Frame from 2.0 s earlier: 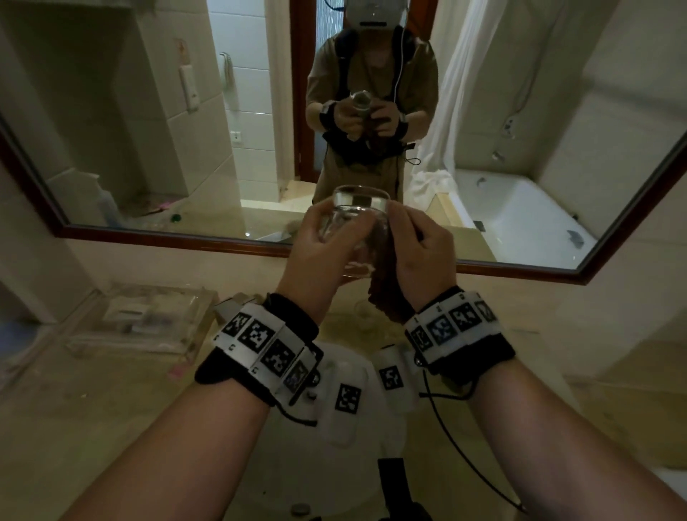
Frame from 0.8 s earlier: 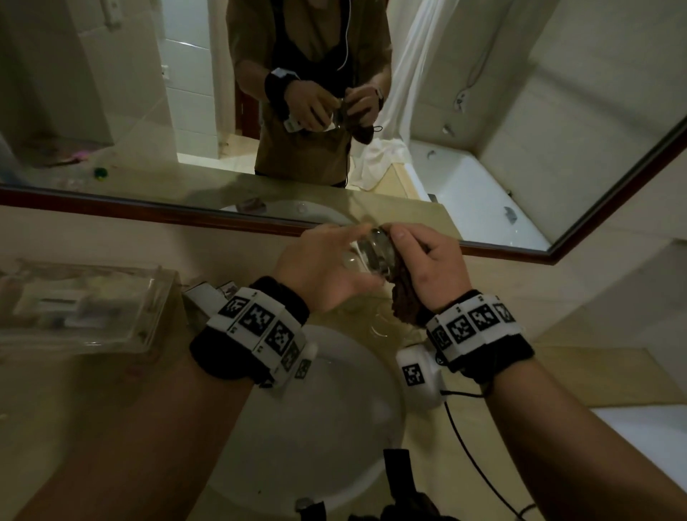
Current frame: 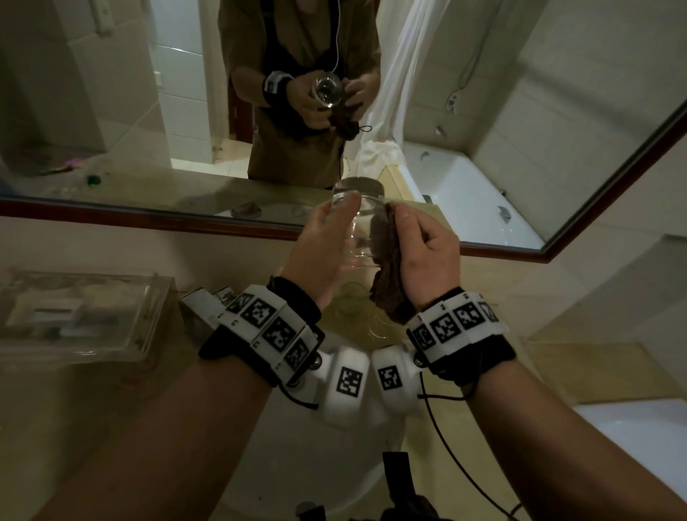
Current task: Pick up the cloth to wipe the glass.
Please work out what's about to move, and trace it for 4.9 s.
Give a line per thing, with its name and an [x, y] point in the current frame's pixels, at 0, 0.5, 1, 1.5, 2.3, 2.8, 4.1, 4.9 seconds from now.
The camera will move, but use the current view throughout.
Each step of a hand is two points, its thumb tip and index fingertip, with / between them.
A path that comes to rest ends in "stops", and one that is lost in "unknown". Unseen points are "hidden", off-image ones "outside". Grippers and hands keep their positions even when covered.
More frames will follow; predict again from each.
clear drinking glass: [359, 222] [360, 209] [358, 208] [347, 205] [356, 207] [366, 205] [343, 208] [345, 209]
dark brown cloth: [386, 266] [383, 264] [386, 255] [381, 255] [391, 262] [392, 259] [380, 245] [384, 244]
left hand: [359, 195]/[362, 204] [373, 192]/[374, 187] [370, 186]/[355, 175] [373, 188]/[344, 176] [380, 193]/[358, 168] [383, 190]/[366, 168] [360, 182]/[350, 176] [367, 191]/[351, 183]
right hand: [402, 208]/[383, 204] [403, 198]/[379, 216] [400, 185]/[380, 211] [396, 187]/[374, 185] [413, 199]/[389, 192] [410, 188]/[387, 211] [395, 181]/[373, 189] [400, 180]/[378, 183]

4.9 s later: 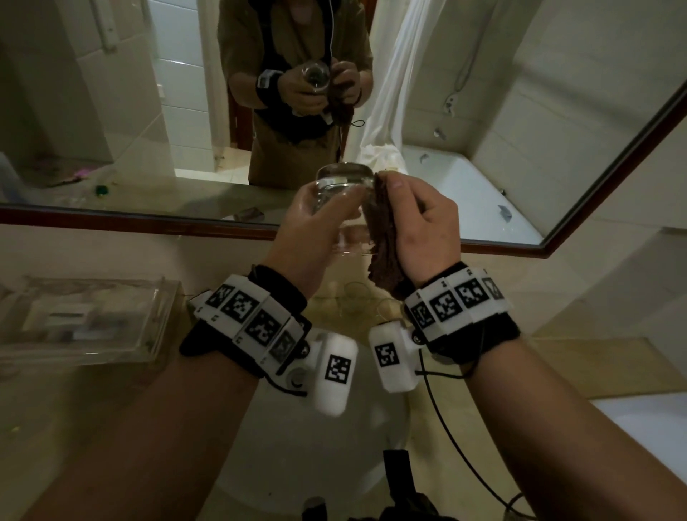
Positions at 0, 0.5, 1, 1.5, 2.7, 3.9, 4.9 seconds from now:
clear drinking glass: [345, 206] [348, 207] [343, 199] [334, 196] [360, 190] stops
dark brown cloth: [382, 238] [383, 253] [376, 244] [374, 236] [388, 253] [386, 247] [387, 254]
left hand: [365, 188]/[350, 182] [360, 193]/[358, 189] [363, 192]/[341, 176] [359, 191]/[342, 176] [382, 184]/[367, 168] [380, 191]/[360, 171] [382, 187]/[355, 165]
right hand: [395, 177]/[375, 181] [392, 188]/[373, 191] [393, 179]/[372, 177] [388, 173]/[367, 171] [400, 176]/[387, 210] [401, 175]/[378, 192] [403, 182]/[387, 210]

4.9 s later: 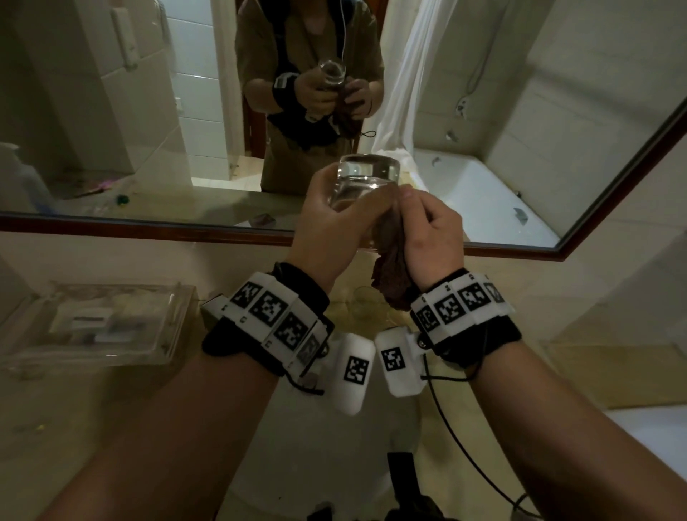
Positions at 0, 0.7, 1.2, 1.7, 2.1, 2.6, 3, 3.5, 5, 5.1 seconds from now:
clear drinking glass: [364, 196] [361, 198] [352, 195] [367, 208] [358, 205] [368, 199] [353, 193] [356, 194] [378, 186] [368, 183]
dark brown cloth: [391, 258] [394, 250] [388, 242] [393, 249] [389, 245] [395, 242] [388, 235] [388, 236] [405, 234] [402, 229]
left hand: [384, 192]/[359, 171] [394, 186]/[368, 165] [376, 182]/[351, 164] [380, 190]/[378, 187] [375, 193]/[352, 180] [384, 178]/[365, 166] [379, 170]/[356, 159] [367, 182]/[342, 168] [398, 165]/[386, 160] [392, 171]/[368, 161]
right hand: [406, 186]/[390, 214] [407, 177]/[387, 203] [404, 175]/[380, 185] [406, 187]/[386, 202] [404, 188]/[403, 168] [412, 184]/[400, 172] [403, 176]/[387, 169] [397, 188]/[390, 169] [423, 166]/[409, 165] [422, 162]/[406, 158]

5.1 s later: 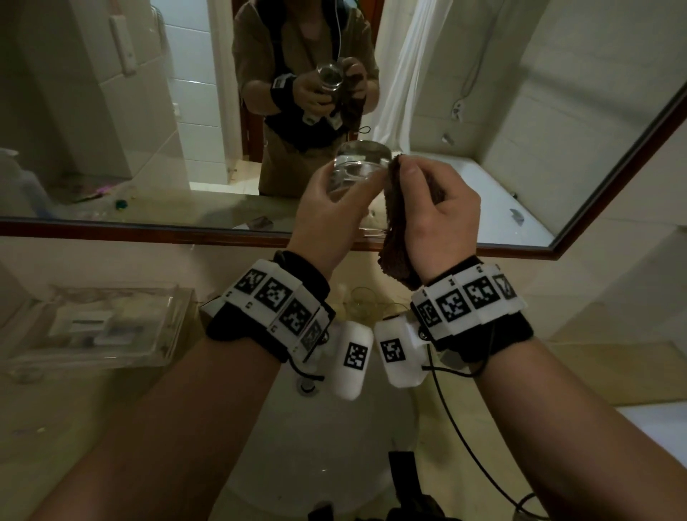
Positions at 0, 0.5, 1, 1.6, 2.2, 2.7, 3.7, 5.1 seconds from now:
clear drinking glass: [361, 184] [377, 192] [396, 185] [429, 189] [399, 187] [376, 195] [354, 199] [384, 202]
dark brown cloth: [394, 228] [400, 241] [419, 240] [451, 234] [427, 239] [401, 242] [393, 236] [410, 243]
left hand: [383, 171]/[360, 162] [392, 172]/[382, 161] [413, 168]/[387, 155] [457, 162]/[411, 151] [417, 179]/[382, 166] [387, 173]/[385, 169] [379, 179]/[358, 180] [397, 184]/[388, 179]
right hand: [412, 163]/[397, 159] [416, 177]/[401, 177] [438, 171]/[417, 177] [468, 165]/[449, 167] [443, 172]/[423, 176] [413, 176]/[396, 180] [403, 170]/[387, 168] [424, 177]/[407, 180]

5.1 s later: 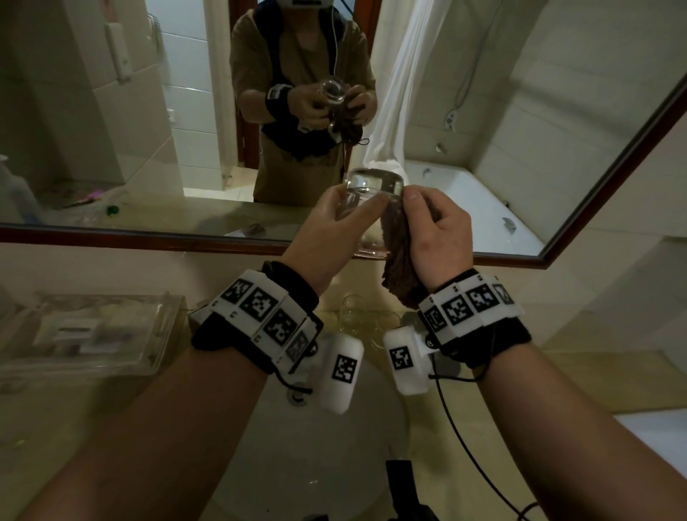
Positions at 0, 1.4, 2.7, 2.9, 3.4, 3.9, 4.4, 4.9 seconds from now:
clear drinking glass: [372, 212] [339, 221] [424, 220] [432, 217] [404, 216] [364, 224] [340, 233] [366, 231]
dark brown cloth: [398, 252] [399, 265] [458, 259] [461, 258] [440, 254] [389, 249] [370, 261] [388, 258]
left hand: [385, 195]/[377, 189] [349, 213]/[323, 208] [441, 226]/[406, 186] [449, 220]/[417, 182] [419, 221]/[379, 182] [361, 218]/[343, 195] [339, 223]/[323, 203] [364, 227]/[361, 206]
right hand: [412, 188]/[396, 190] [407, 242]/[395, 216] [456, 220]/[458, 216] [463, 228]/[463, 210] [441, 224]/[440, 188] [359, 256]/[377, 202] [338, 264]/[354, 212] [358, 268]/[364, 213]

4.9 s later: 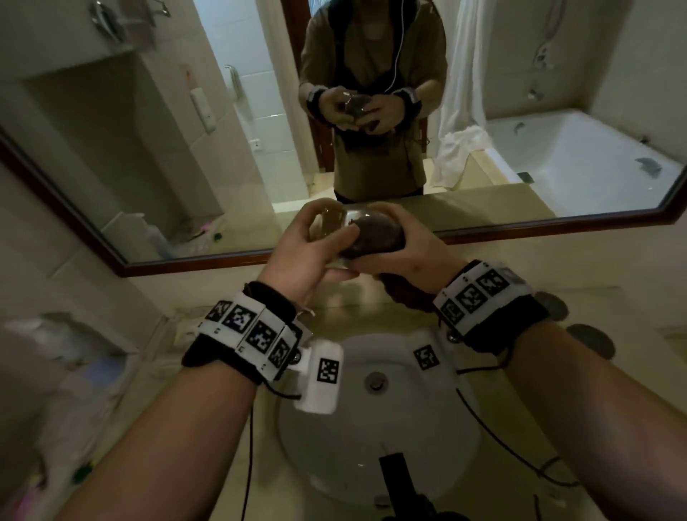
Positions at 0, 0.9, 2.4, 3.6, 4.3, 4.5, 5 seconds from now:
clear drinking glass: [357, 231] [371, 217] [388, 209] [362, 218] [330, 214] [352, 216] [396, 220]
dark brown cloth: [386, 254] [387, 230] [406, 225] [381, 232] [344, 228] [374, 244] [425, 246]
left hand: [353, 228]/[346, 209] [367, 193]/[357, 198] [387, 187]/[368, 184] [358, 198]/[342, 190] [322, 182]/[322, 189] [350, 201]/[330, 187] [401, 213]/[381, 195]
right hand: [350, 269]/[362, 212] [364, 251]/[384, 183] [381, 240]/[394, 186] [352, 254]/[376, 189] [315, 249]/[350, 181] [339, 253]/[363, 201] [389, 258]/[397, 207]

